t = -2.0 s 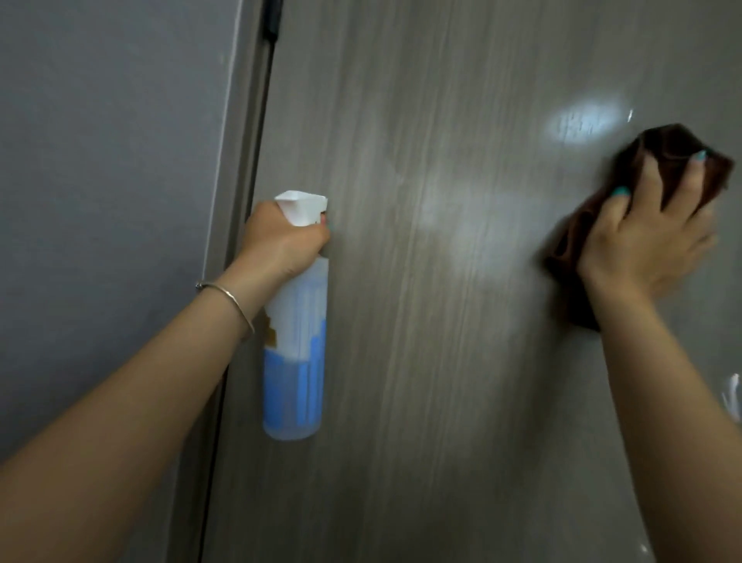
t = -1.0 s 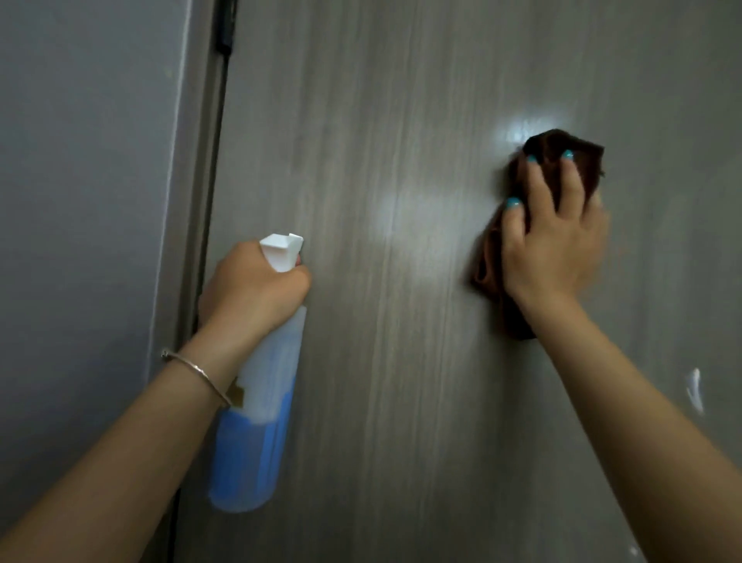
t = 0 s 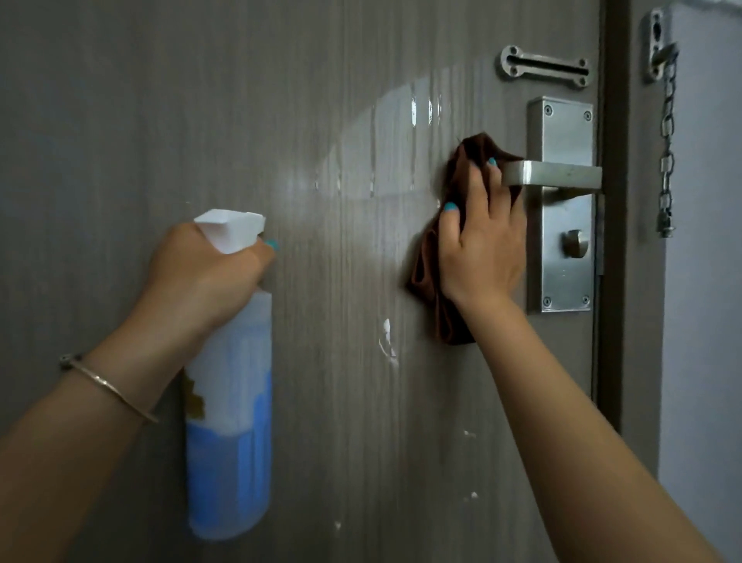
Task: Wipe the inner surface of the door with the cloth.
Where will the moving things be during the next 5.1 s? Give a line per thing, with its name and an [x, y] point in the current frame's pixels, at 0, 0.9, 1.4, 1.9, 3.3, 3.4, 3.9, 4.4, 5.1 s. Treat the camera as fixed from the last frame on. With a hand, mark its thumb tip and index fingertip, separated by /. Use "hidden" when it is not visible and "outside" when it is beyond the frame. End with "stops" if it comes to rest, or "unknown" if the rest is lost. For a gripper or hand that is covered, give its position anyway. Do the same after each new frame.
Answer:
white spray bottle with blue label: [230, 377] [236, 381] [236, 382] [231, 384] [235, 416] [229, 427] [197, 478] [160, 512] [189, 551]
dark brown cloth: [461, 238] [401, 200] [367, 192] [461, 137] [427, 325] [463, 331] [446, 331] [420, 336] [409, 383]
left hand: [273, 242]/[263, 228] [267, 244]/[254, 250] [266, 241]/[262, 240] [268, 246]/[261, 248] [265, 280]/[254, 287] [263, 291]/[251, 298] [252, 316]/[224, 316] [214, 331]/[188, 322] [237, 365]/[223, 373]
right hand: [456, 202]/[475, 163] [380, 166]/[388, 117] [317, 176]/[329, 138] [443, 108]/[461, 71] [406, 320]/[403, 279] [441, 316]/[446, 276] [422, 319]/[427, 269] [396, 332]/[395, 276] [413, 365]/[395, 321]

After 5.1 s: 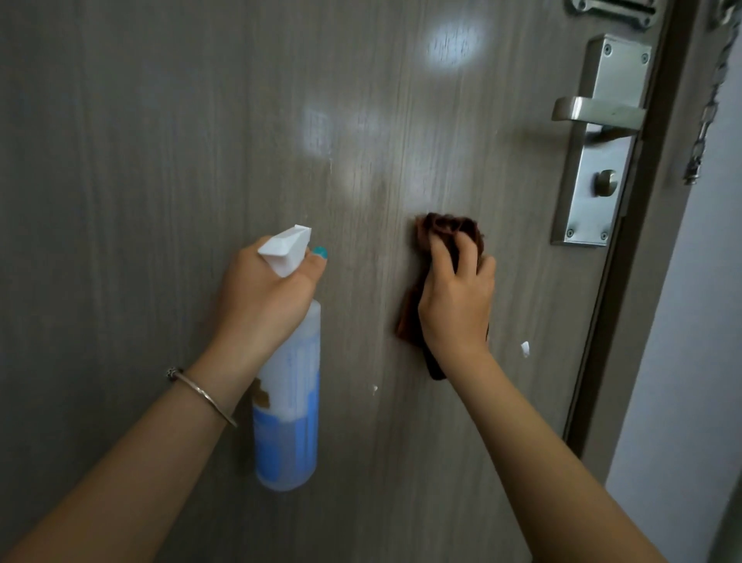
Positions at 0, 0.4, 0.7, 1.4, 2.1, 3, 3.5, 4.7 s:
white spray bottle with blue label: [289, 367] [301, 365] [309, 356] [315, 335] [314, 337] [315, 336] [322, 406] [296, 450]
dark brown cloth: [443, 288] [445, 298] [454, 265] [442, 302] [442, 308] [446, 291] [436, 332] [435, 336]
left hand: [321, 248]/[311, 252] [341, 249]/[323, 252] [343, 248]/[328, 247] [348, 229]/[333, 242] [349, 233]/[333, 231] [350, 235]/[334, 232] [340, 307]/[339, 308] [316, 402]/[304, 371]
right hand: [448, 274]/[437, 237] [452, 280]/[437, 246] [461, 245]/[445, 211] [452, 285]/[436, 249] [450, 291]/[436, 255] [458, 278]/[441, 241] [433, 318]/[422, 293] [421, 336]/[425, 296]

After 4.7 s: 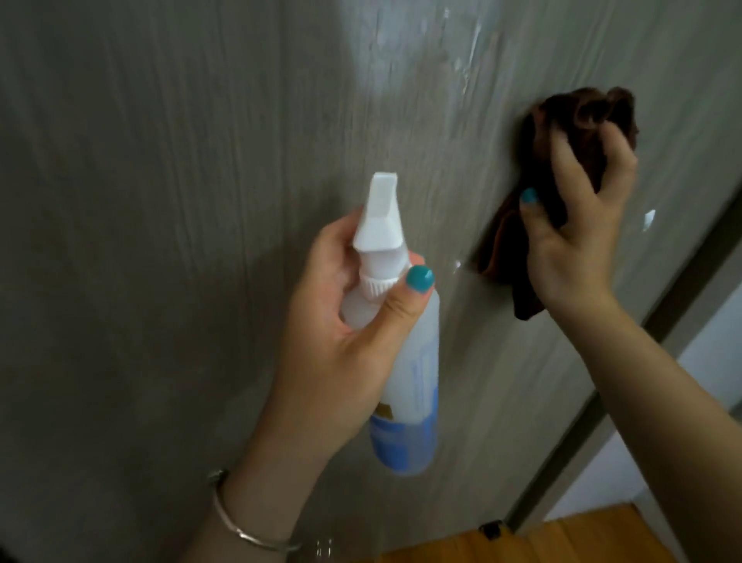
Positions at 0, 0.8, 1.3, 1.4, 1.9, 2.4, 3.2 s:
white spray bottle with blue label: [401, 339] [433, 459] [449, 467] [453, 468] [466, 469] [457, 467] [414, 428]
dark brown cloth: [556, 192] [499, 348] [502, 360] [512, 359] [520, 361] [513, 364] [543, 260]
left hand: [437, 269]/[398, 226] [462, 388]/[428, 405] [472, 397]/[483, 359] [483, 403]/[477, 370] [495, 408]/[494, 375] [484, 401]/[482, 368] [443, 357]/[423, 343]
right hand: [532, 193]/[553, 127] [494, 352]/[508, 298] [498, 355]/[529, 313] [508, 355]/[541, 314] [516, 362]/[549, 321] [508, 361]/[540, 322] [530, 269]/[555, 217]

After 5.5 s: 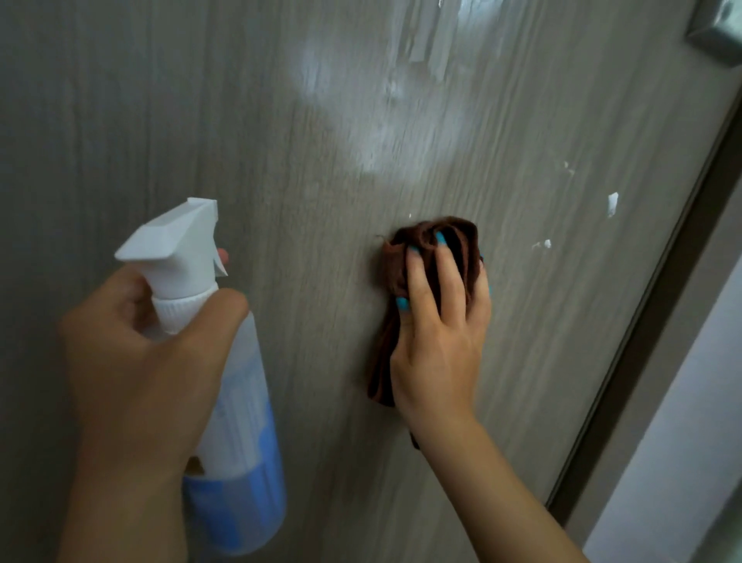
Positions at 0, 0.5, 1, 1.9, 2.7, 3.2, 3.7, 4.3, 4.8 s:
white spray bottle with blue label: hidden [237, 389] [230, 393] [150, 391] [203, 365] [519, 329] [619, 327] [613, 353] [575, 321]
dark brown cloth: hidden hidden [440, 289] [349, 228] [319, 259] [507, 251] [621, 267] [589, 313] [586, 193]

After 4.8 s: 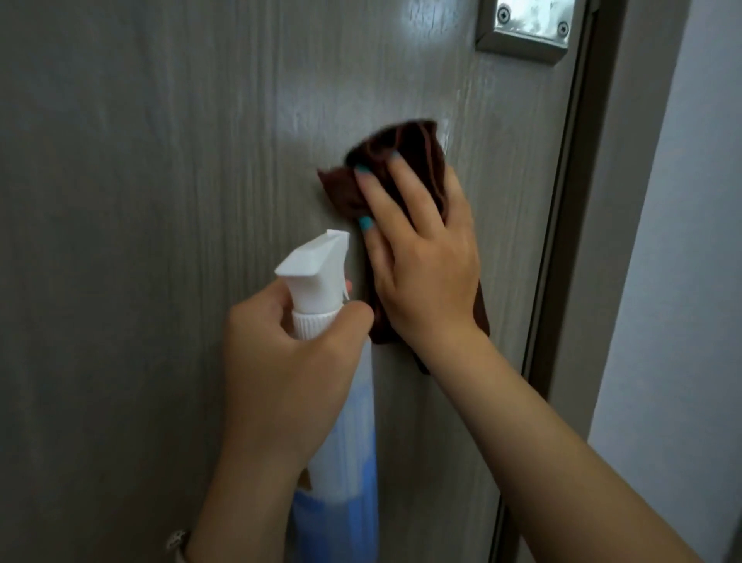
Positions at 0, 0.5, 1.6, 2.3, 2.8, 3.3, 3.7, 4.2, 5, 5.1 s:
white spray bottle with blue label: [333, 406] [295, 435] [291, 376] [348, 384] [340, 398] [409, 400] [431, 375] [400, 366] [362, 374] [360, 385]
dark brown cloth: [406, 230] [407, 348] [393, 235] [461, 317] [467, 327] [509, 336] [514, 336] [490, 326] [468, 305] [468, 321]
left hand: [363, 303]/[368, 288] [331, 330]/[336, 310] [315, 282]/[318, 266] [365, 292]/[366, 272] [367, 306]/[367, 286] [449, 315]/[445, 304] [460, 293]/[464, 283] [429, 283]/[428, 273] [384, 283]/[384, 269] [386, 293]/[388, 277]
right hand: [378, 212]/[377, 170] [389, 327]/[387, 287] [376, 215]/[365, 173] [453, 301]/[449, 258] [467, 306]/[460, 262] [510, 317]/[509, 272] [506, 313]/[506, 274] [487, 307]/[478, 267] [477, 288]/[463, 239] [473, 303]/[462, 254]

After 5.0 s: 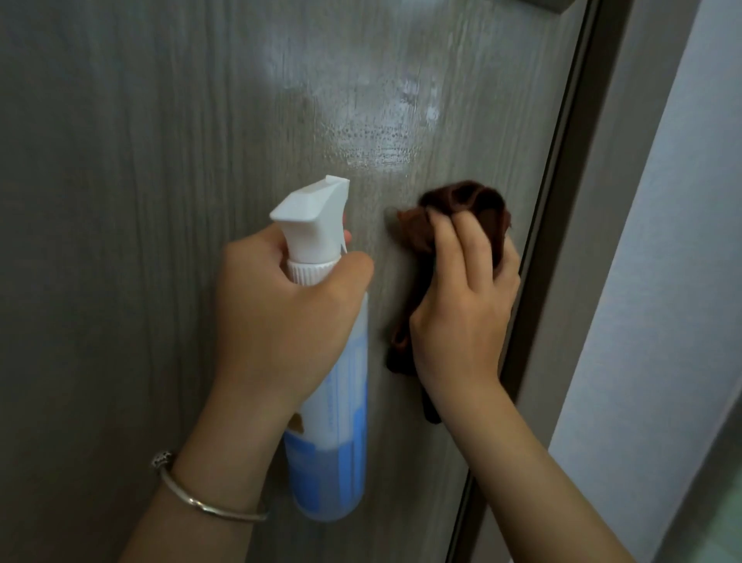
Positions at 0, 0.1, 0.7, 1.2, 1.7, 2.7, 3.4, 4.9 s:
white spray bottle with blue label: [325, 358] [321, 369] [321, 382] [315, 374] [309, 351] [326, 326] [329, 330] [313, 335]
dark brown cloth: [448, 284] [446, 301] [450, 258] [460, 244] [453, 280] [463, 241] [467, 262] [436, 270]
left hand: [353, 256]/[355, 240] [354, 268]/[358, 250] [351, 271]/[354, 256] [345, 264]/[346, 250] [334, 242]/[333, 231] [354, 228]/[356, 211] [355, 222]/[359, 213] [339, 228]/[343, 215]
right hand: [457, 266]/[445, 212] [453, 282]/[444, 228] [456, 246]/[446, 181] [466, 214]/[454, 171] [464, 250]/[445, 208] [444, 207]/[451, 168] [467, 230]/[447, 187] [419, 243]/[420, 205]

